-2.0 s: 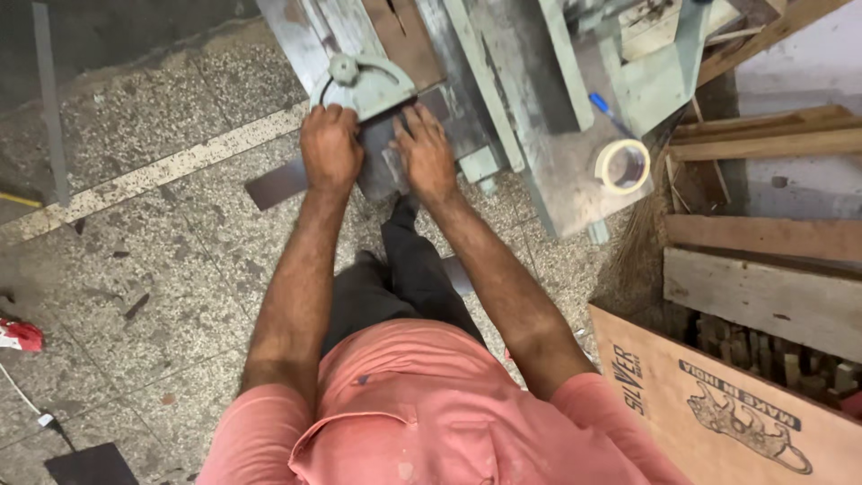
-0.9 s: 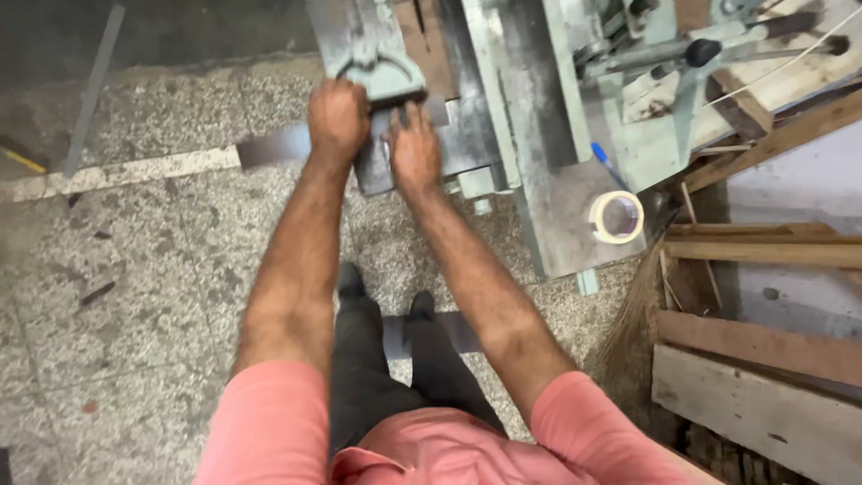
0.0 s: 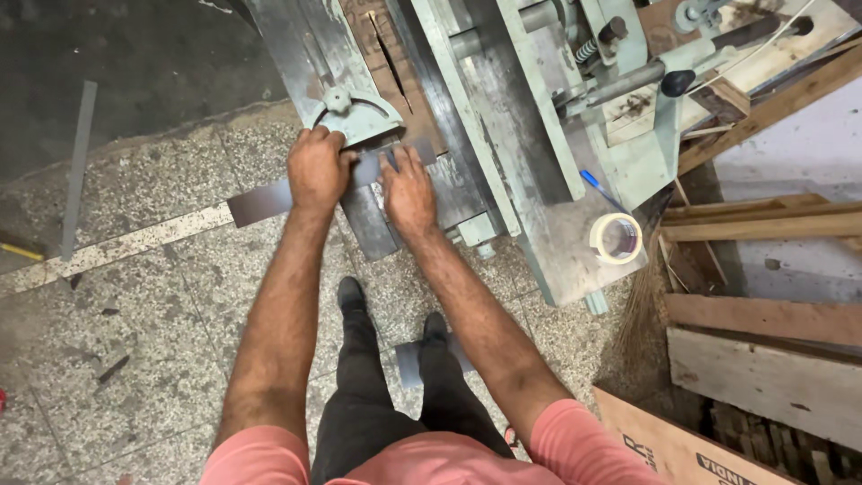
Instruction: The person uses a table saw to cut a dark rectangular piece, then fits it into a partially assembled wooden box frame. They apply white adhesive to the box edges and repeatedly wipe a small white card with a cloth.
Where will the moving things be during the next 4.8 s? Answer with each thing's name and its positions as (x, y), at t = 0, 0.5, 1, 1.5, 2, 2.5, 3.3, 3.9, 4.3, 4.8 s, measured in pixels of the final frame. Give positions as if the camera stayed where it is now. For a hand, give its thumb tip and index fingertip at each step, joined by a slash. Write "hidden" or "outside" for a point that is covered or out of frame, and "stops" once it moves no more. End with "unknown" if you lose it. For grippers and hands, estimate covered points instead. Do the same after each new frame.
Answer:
dark rectangular laminate strip: (333, 178) (335, 172) (344, 168) (342, 159) (340, 155) (342, 153) (335, 143) (328, 132) (324, 125) (319, 116)
pale green miter gauge: (353, 116) (356, 116) (358, 115) (352, 105) (351, 101) (350, 100) (343, 90) (340, 81) (336, 74) (333, 61)
left hand: (366, 148)/(348, 134) (377, 159)/(356, 123) (385, 158)/(356, 114) (382, 146)/(352, 97) (380, 143)/(349, 91) (382, 142)/(352, 91) (377, 132)/(345, 78) (373, 120)/(339, 65) (371, 112)/(338, 57) (369, 102)/(336, 38)
right hand: (367, 165)/(372, 136) (367, 153)/(378, 131) (365, 146)/(380, 121) (361, 128)/(378, 103) (360, 125)/(376, 98) (362, 124)/(378, 94) (356, 114)/(372, 85) (350, 108)/(366, 79) (347, 98)/(362, 71) (339, 84)/(354, 55)

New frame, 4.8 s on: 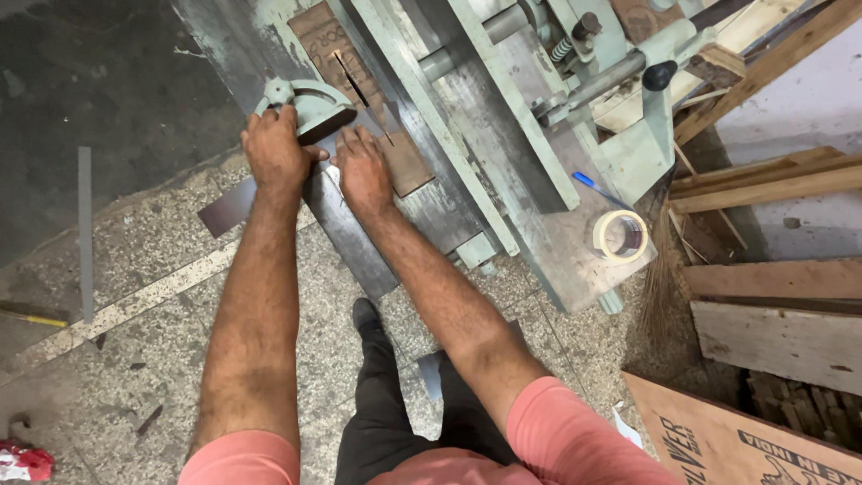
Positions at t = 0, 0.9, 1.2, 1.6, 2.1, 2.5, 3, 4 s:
dark rectangular laminate strip: (296, 168) (348, 262) (313, 280) (142, 362) outside outside outside outside
pale green miter gauge: (304, 106) (346, 192) (346, 192) (346, 192) hidden hidden hidden hidden
left hand: (344, 145)/(301, 89) (261, 252)/(201, 253) (234, 295)/(215, 279) (11, 360)/outside outside outside outside outside
right hand: (310, 135)/(321, 104) (365, 240)/(373, 207) (339, 258)/(343, 220) (244, 357)/(198, 306) outside outside outside outside

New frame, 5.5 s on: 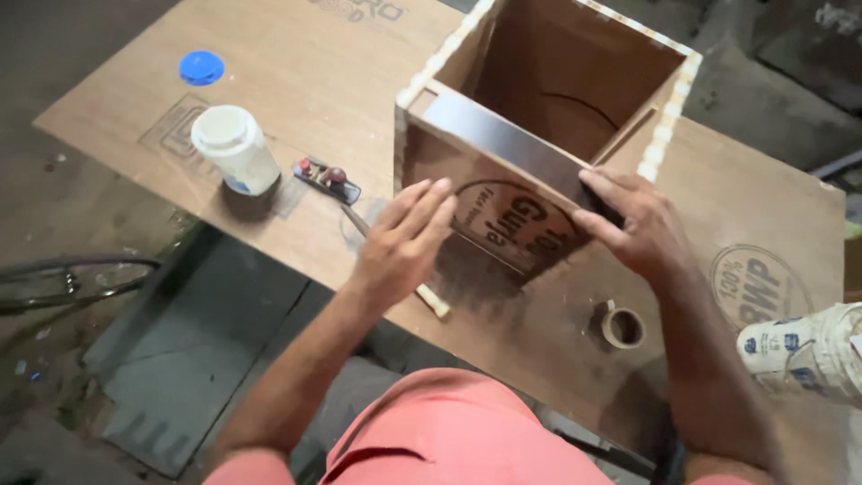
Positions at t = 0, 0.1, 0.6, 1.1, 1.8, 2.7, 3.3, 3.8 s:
dark rectangular laminate strip: (519, 151) (512, 155) (517, 164) (523, 171) (529, 175) (522, 173) (524, 177) hidden
left hand: (442, 232)/(448, 200) (449, 193)/(460, 161) (457, 173)/(479, 149) (458, 163)/(473, 153) (464, 168)/(476, 154) (424, 174)/(439, 134) (451, 191)/(451, 183) (559, 460)/(548, 454)
right hand: (580, 218)/(588, 175) (570, 216)/(574, 176) (565, 230)/(566, 198) (574, 258)/(591, 239) (614, 266)/(625, 246) (602, 274)/(636, 247) (648, 419)/(663, 423) outside

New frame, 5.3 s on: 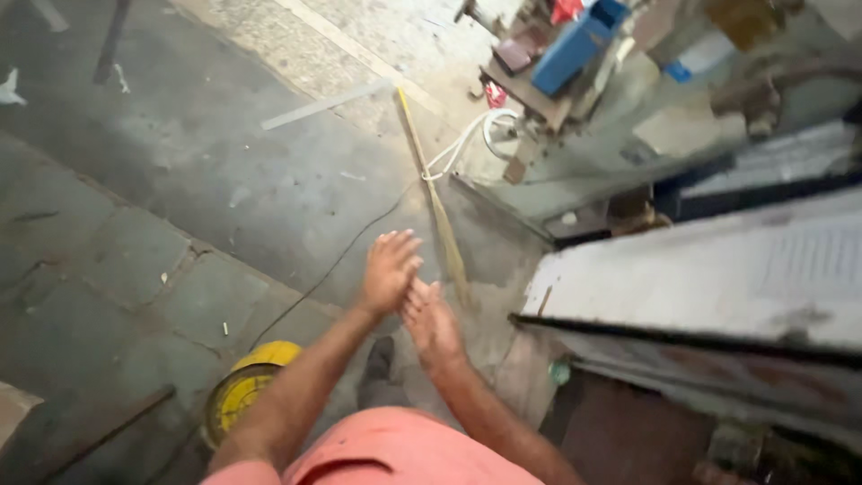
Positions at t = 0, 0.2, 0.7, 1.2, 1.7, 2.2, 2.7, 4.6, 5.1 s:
left hand: (427, 253)/(427, 228) (369, 221)/(366, 211) (271, 75)/(269, 93) outside outside outside outside outside unknown
right hand: (436, 267)/(399, 258) (454, 199)/(430, 191) (339, 6)/(338, 12) outside outside outside outside unknown

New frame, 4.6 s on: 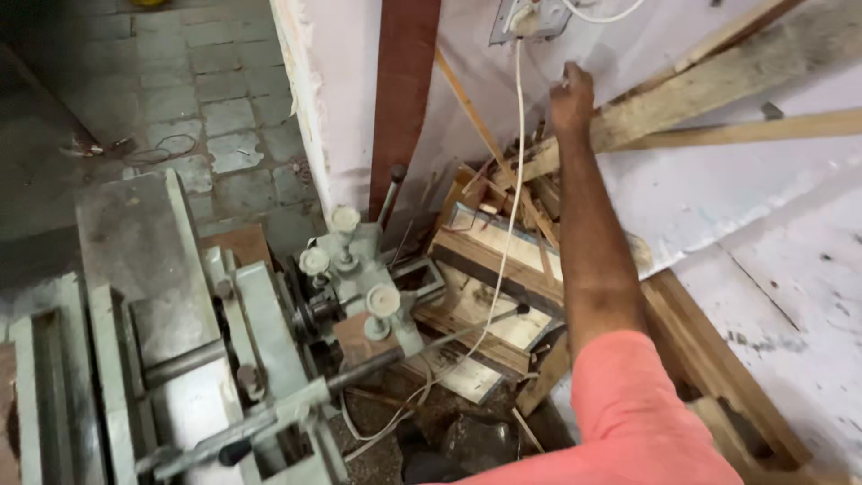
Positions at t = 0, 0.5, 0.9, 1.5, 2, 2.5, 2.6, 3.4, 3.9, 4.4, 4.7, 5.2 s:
right hand: (548, 69)/(565, 39) (548, 33)/outside (545, 33)/(556, 10) (330, 480)/(327, 473) outside outside outside unknown

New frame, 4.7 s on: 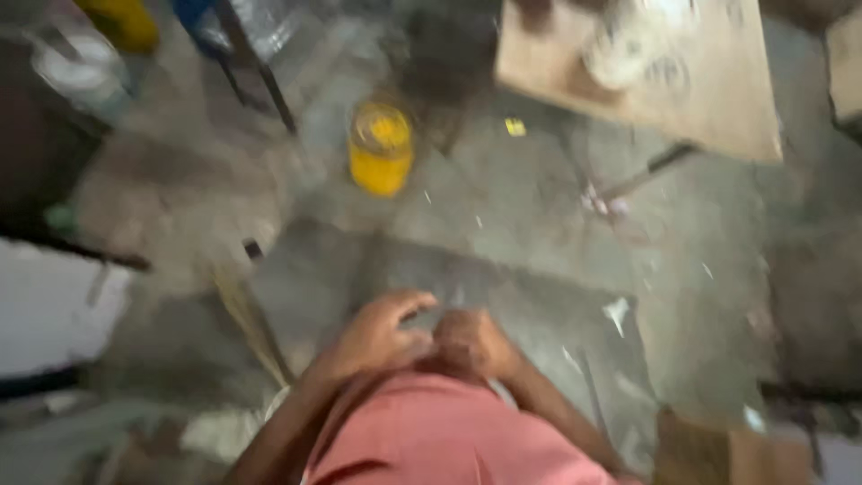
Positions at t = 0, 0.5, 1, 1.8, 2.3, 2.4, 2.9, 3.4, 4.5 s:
left hand: (429, 342)/(433, 305) (221, 22)/(228, 6) outside outside outside outside outside outside unknown
right hand: (446, 354)/(445, 348) (467, 110)/(458, 118) outside outside outside outside outside outside outside

